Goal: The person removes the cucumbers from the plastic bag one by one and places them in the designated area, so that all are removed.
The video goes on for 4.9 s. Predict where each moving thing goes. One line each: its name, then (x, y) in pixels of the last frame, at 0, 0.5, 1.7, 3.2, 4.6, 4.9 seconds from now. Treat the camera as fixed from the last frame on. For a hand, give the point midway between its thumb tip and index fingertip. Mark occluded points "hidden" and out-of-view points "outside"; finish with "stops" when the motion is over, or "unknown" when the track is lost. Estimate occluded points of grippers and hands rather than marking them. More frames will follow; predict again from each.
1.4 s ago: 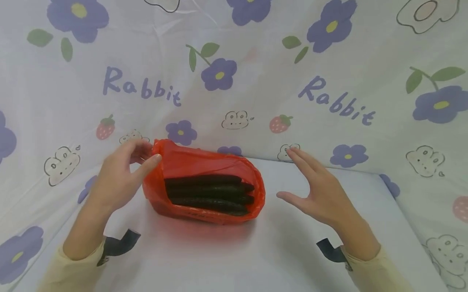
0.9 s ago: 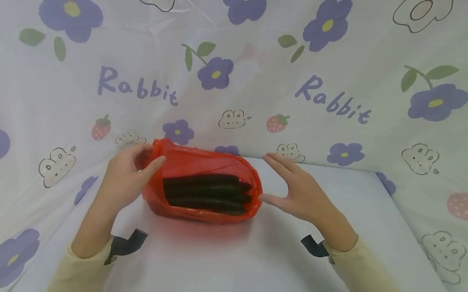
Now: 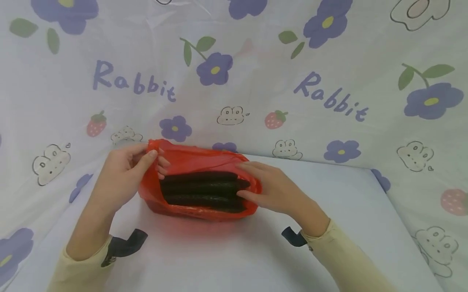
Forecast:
dark green cucumber: (204, 188) (204, 188) (204, 188) (201, 181) (224, 157) (237, 156)
right hand: (239, 178) (231, 176) (224, 184) (225, 181) (258, 158) (269, 158)

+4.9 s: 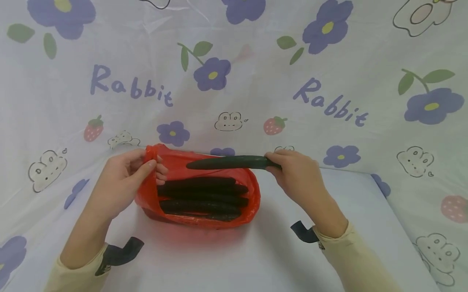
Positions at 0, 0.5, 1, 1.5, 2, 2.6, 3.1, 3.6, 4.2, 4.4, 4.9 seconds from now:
dark green cucumber: (235, 162) (254, 160) (274, 158) (291, 158) (300, 163) (300, 172) (298, 178) (298, 182) (296, 187) stops
right hand: (268, 164) (285, 162) (301, 161) (316, 162) (323, 166) (322, 173) (319, 179) (318, 182) (316, 186) stops

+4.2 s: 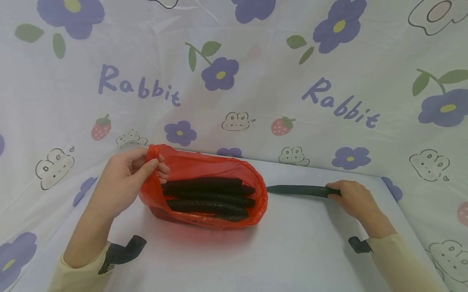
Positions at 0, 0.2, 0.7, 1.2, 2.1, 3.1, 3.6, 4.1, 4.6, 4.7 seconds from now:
right hand: (324, 189) (323, 189) (322, 190) (322, 187) (325, 175) (293, 166) (274, 167) (257, 173) (244, 181) (242, 182)

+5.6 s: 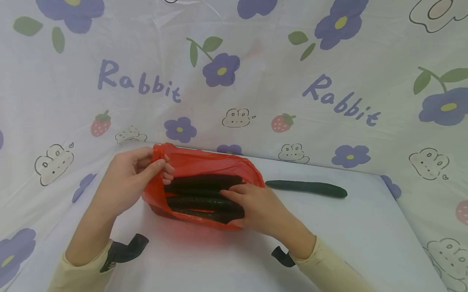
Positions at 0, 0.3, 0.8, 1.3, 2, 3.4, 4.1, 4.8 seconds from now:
long dark green cucumber: (212, 216) (212, 216) (212, 216) (208, 215) (209, 217) (206, 210) (208, 201) (211, 190)
right hand: (231, 203) (230, 206) (229, 203) (230, 210) (233, 215) (231, 204) (231, 193) (237, 184)

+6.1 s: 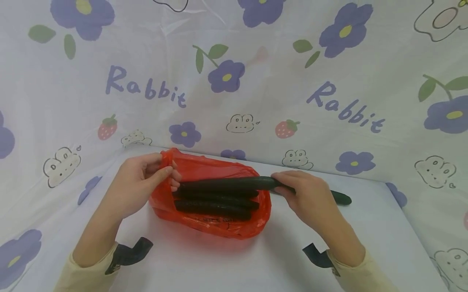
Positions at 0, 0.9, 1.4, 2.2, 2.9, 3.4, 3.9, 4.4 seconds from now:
long dark green cucumber: (238, 184) (272, 178) (299, 176) (318, 177) (327, 186) (322, 197) (316, 208) (314, 214)
right hand: (274, 180) (303, 178) (323, 179) (345, 181) (352, 189) (345, 195) (337, 203) (334, 209)

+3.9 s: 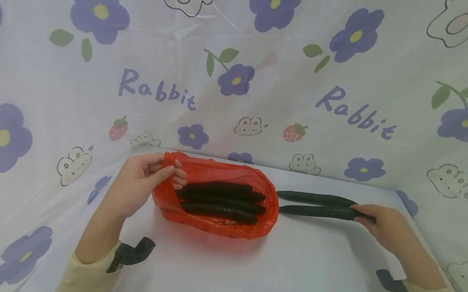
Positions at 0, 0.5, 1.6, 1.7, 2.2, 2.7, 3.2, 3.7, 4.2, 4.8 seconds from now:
right hand: (346, 209) (343, 214) (338, 202) (336, 199) (321, 192) (304, 187) (293, 184) (280, 183) (263, 187) (252, 189)

